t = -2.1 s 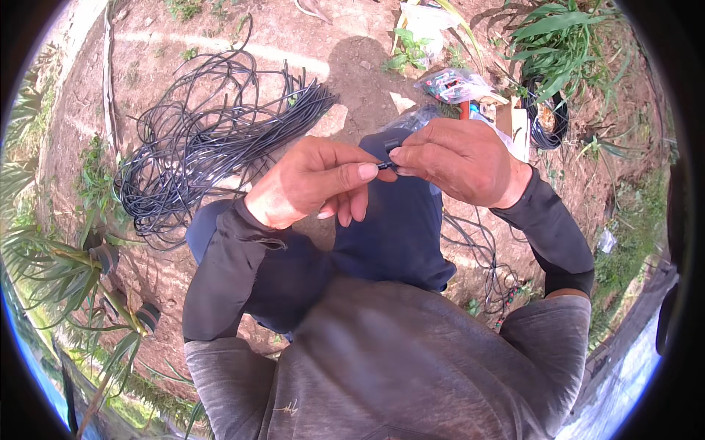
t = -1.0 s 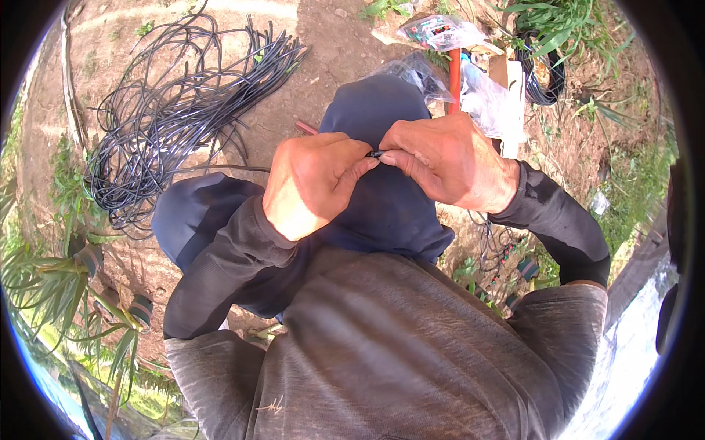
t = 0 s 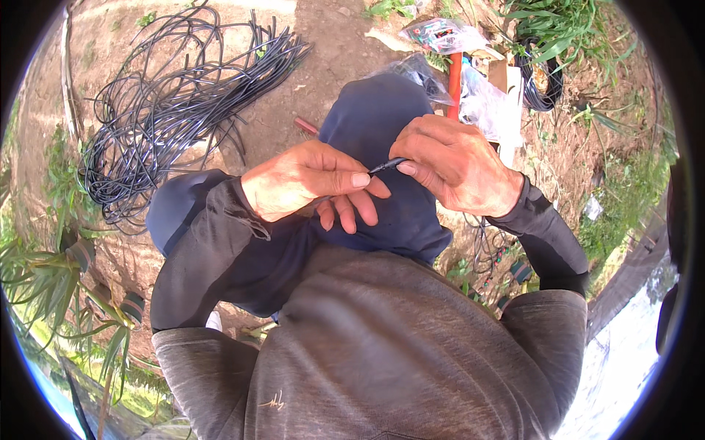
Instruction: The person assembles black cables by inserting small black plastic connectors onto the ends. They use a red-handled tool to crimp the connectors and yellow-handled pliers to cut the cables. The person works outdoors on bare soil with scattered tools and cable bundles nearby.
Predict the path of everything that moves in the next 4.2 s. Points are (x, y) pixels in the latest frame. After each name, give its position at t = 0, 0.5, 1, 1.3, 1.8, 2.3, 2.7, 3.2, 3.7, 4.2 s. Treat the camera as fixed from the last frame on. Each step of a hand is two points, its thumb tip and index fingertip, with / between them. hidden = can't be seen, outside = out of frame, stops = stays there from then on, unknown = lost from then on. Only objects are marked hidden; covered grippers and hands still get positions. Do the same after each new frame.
thin black tube: (371, 172) (378, 174) (256, 165) (393, 171) (357, 194) (260, 178) (388, 205) (258, 170) (262, 160) (240, 163)
small black plastic connector: (391, 164) (393, 171) (402, 172) (405, 169) (405, 178) (405, 177) (400, 202) (395, 177) (387, 178) (389, 139)
left hand: (368, 174)/(376, 199) (374, 178)/(378, 192) (380, 172)/(373, 168) (387, 174)/(391, 179) (385, 175)/(392, 190) (393, 184)/(388, 191) (387, 215)/(385, 230) (379, 184)/(375, 177) (352, 187)/(363, 162) (363, 153)/(364, 134)
right hand: (403, 168)/(404, 156) (404, 175)/(410, 166) (406, 166)/(414, 173) (410, 176)/(410, 165) (413, 185)/(413, 174) (414, 184)/(417, 175) (408, 207)/(408, 195) (406, 180)/(413, 178) (394, 164)/(405, 196) (398, 145)/(391, 132)

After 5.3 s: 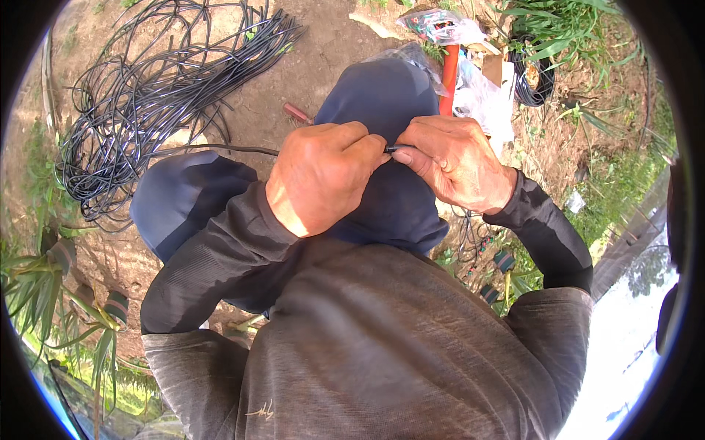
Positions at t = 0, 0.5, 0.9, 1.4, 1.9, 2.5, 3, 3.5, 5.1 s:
thin black tube: (242, 148) (215, 152) (214, 152) (210, 141) (232, 107) hidden hidden hidden (198, 146)
small black plastic connector: (397, 148) (398, 121) (409, 100) (355, 76) (335, 56) (279, 42) (268, 47) (276, 53) (352, 69)
left hand: (372, 158)/(376, 148) (355, 129)/(364, 109) (370, 109)/(376, 116) (350, 93)/(352, 104) (332, 59)/(343, 59) (277, 46)/(289, 43) (269, 48)/(276, 45) (272, 59)/(278, 53) (338, 70)/(337, 68)
right hand: (397, 154)/(411, 151) (406, 110)/(406, 136) (413, 84)/(428, 125) (405, 97)/(399, 100) (460, 121)/(461, 118) (461, 107)/(461, 100) (465, 30)/(461, 18) (426, 31)/(424, 30) (394, 63)/(388, 35)

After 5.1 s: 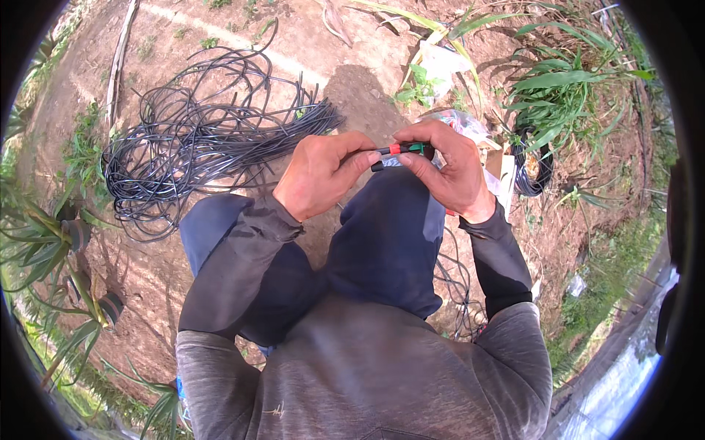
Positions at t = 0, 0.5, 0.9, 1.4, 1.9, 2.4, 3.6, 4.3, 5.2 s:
thin black tube: (264, 185) (275, 186) (286, 180) (277, 190) (279, 188) (280, 188) (346, 152) (396, 116) outside
small black plastic connector: (379, 157) (388, 168) (383, 161) (377, 152) (383, 165) (385, 175) (371, 130) (494, 106) outside
red, green and black sprinkler head: (410, 150) (414, 168) (416, 174) (404, 139) (407, 165) (409, 174) (390, 101) (523, 100) outside
left hand: (370, 157)/(369, 155) (380, 177)/(378, 168) (378, 189)/(385, 177) (370, 160)/(371, 153) (378, 174)/(372, 166) (376, 183)/(369, 178) (358, 118)/(368, 143) (270, 152)/(272, 145) (479, 6)/(485, 23)
right hand: (406, 155)/(404, 136) (403, 175)/(404, 166) (401, 183)/(404, 180) (413, 152)/(403, 136) (395, 172)/(393, 164) (398, 182)/(398, 172) (408, 139)/(417, 100) (510, 106)/(490, 96) outside

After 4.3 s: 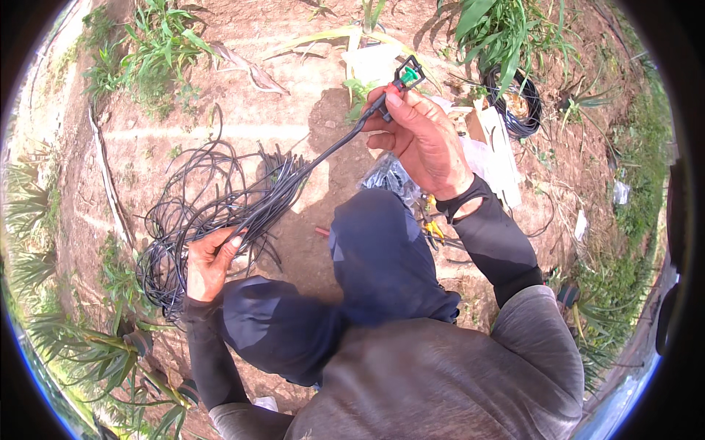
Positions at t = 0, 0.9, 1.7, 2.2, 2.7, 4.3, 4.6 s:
thin black tube: (305, 170) (227, 66) (199, 122) (195, 116) (198, 132) (248, 151) (345, 194)
small black plastic connector: (381, 106) (239, 25) (241, 71) (217, 67) (223, 97) hidden hidden
red, green and black sprinkler head: (408, 76) outside (276, 8) (226, 3) (240, 32) hidden hidden
left hand: (238, 241)/(240, 233) (235, 80)/(271, 71) (222, 109)/(217, 93) (214, 117)/(210, 106) (215, 135)/(221, 125) (157, 294)/(155, 293) (146, 286)/(151, 288)
right hand: (396, 94)/(373, 98) (240, 12)/(261, 19) (232, 45)/(243, 62) (228, 81)/(210, 67) (218, 118)/(205, 114) unknown

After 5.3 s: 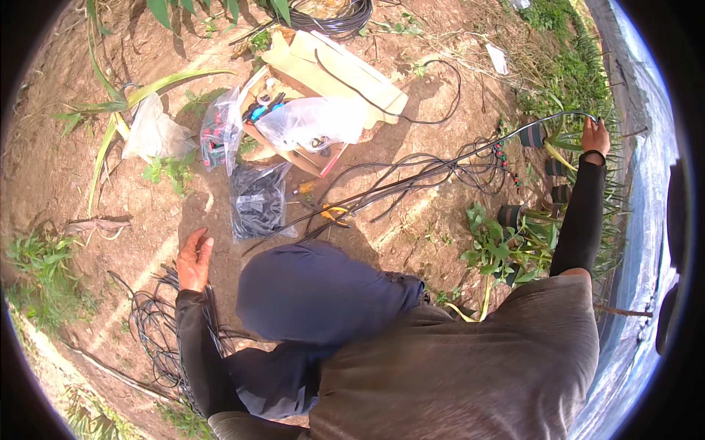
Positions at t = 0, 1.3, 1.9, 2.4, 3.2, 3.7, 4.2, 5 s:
thin black tube: (430, 170) (408, 172) (408, 172) (408, 172) hidden hidden hidden hidden
thin black tube: hidden (199, 200) (223, 377) (177, 433) (131, 354) (140, 353) (142, 357) (175, 338)
small black plastic connector: hidden hidden hidden hidden (286, 195) (180, 426) outside (151, 346)
left hand: (209, 243)/(203, 233) (156, 188)/(209, 163) outside (163, 432)/(155, 419) (149, 363)/(142, 347) (161, 365)/(150, 347) (161, 367)/(157, 353) (181, 348)/(173, 333)
right hand: (592, 123)/(597, 115) (262, 256)/(243, 252) (295, 223)/(298, 226) (284, 223)/(284, 214) (287, 205)/(281, 193) (190, 430)/(161, 421) outside (157, 353)/(151, 347)

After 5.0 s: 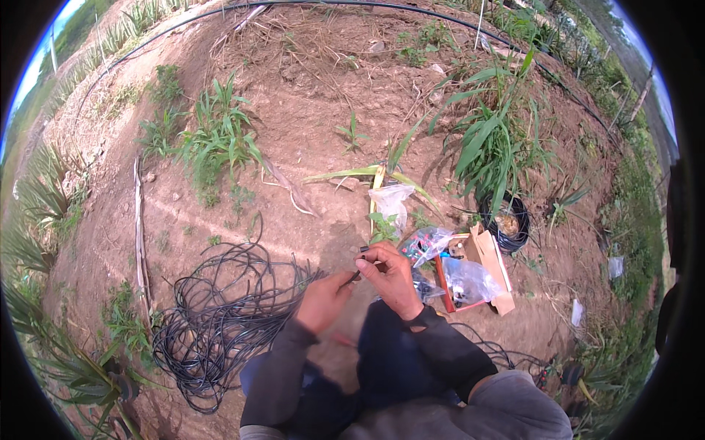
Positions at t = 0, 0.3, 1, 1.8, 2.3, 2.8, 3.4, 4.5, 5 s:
thin black tube: (351, 279) (335, 308) (340, 263) (312, 301) (346, 279) (347, 282) (359, 290) (375, 298) (313, 314)
small black plastic connector: (363, 258) (356, 256) (379, 276) (398, 287) (373, 271) (372, 274) (369, 287) (381, 295) (380, 299)
left hand: (347, 287)/(351, 278) (346, 275)/(354, 269) (336, 267)/(344, 266) (315, 260)/(325, 259) (351, 279)/(357, 276) (358, 283)/(358, 276) (353, 295)/(358, 286) (372, 301)/(380, 307) (374, 306)/(375, 299)
right hand: (360, 265)/(356, 259) (356, 270)/(351, 259) (376, 292)/(375, 268) (401, 293)/(395, 281) (378, 279)/(376, 262) (379, 280)/(375, 264) (377, 290)/(372, 280) (391, 299)/(387, 289) (386, 300)/(396, 299)

